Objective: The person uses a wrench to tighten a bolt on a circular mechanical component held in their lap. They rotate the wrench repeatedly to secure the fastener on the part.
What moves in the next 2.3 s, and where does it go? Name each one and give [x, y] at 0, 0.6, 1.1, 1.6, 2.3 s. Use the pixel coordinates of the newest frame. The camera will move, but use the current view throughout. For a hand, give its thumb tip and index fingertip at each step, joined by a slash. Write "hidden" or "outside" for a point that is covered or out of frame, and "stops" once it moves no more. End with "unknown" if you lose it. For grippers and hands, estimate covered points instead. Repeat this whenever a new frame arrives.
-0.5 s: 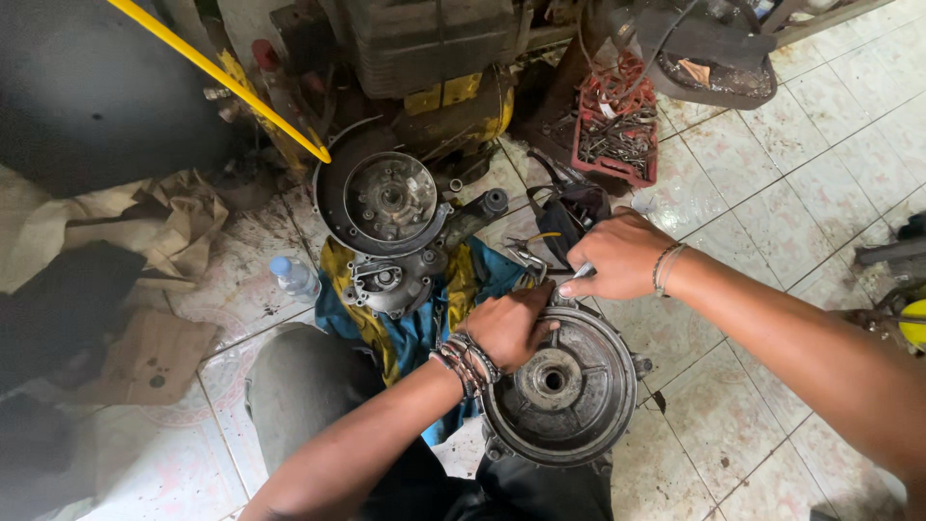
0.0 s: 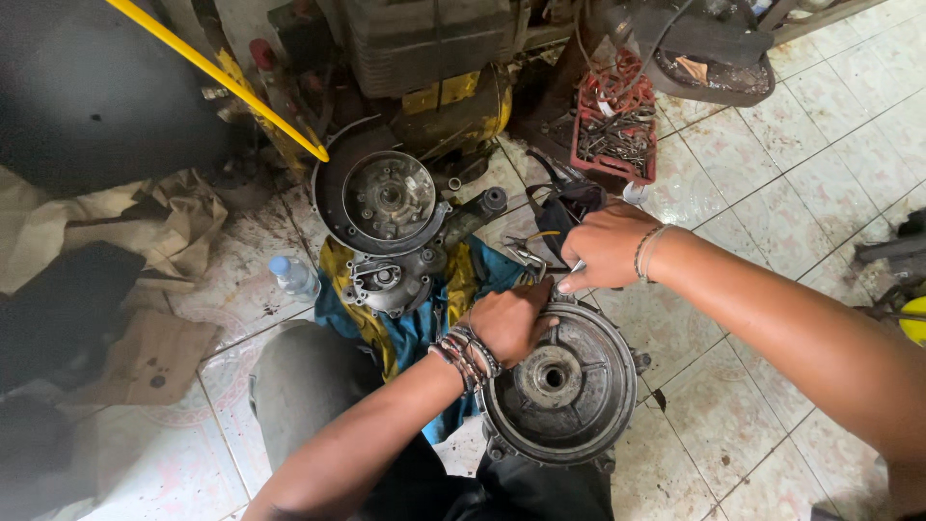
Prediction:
silver open-end wrench: [598, 243] [600, 251] [601, 263] [611, 273] [621, 291]
right hand: [565, 285]/[583, 275] [568, 290]/[576, 284] [561, 294]/[590, 293] [559, 292]/[583, 290] [569, 290]/[593, 300]

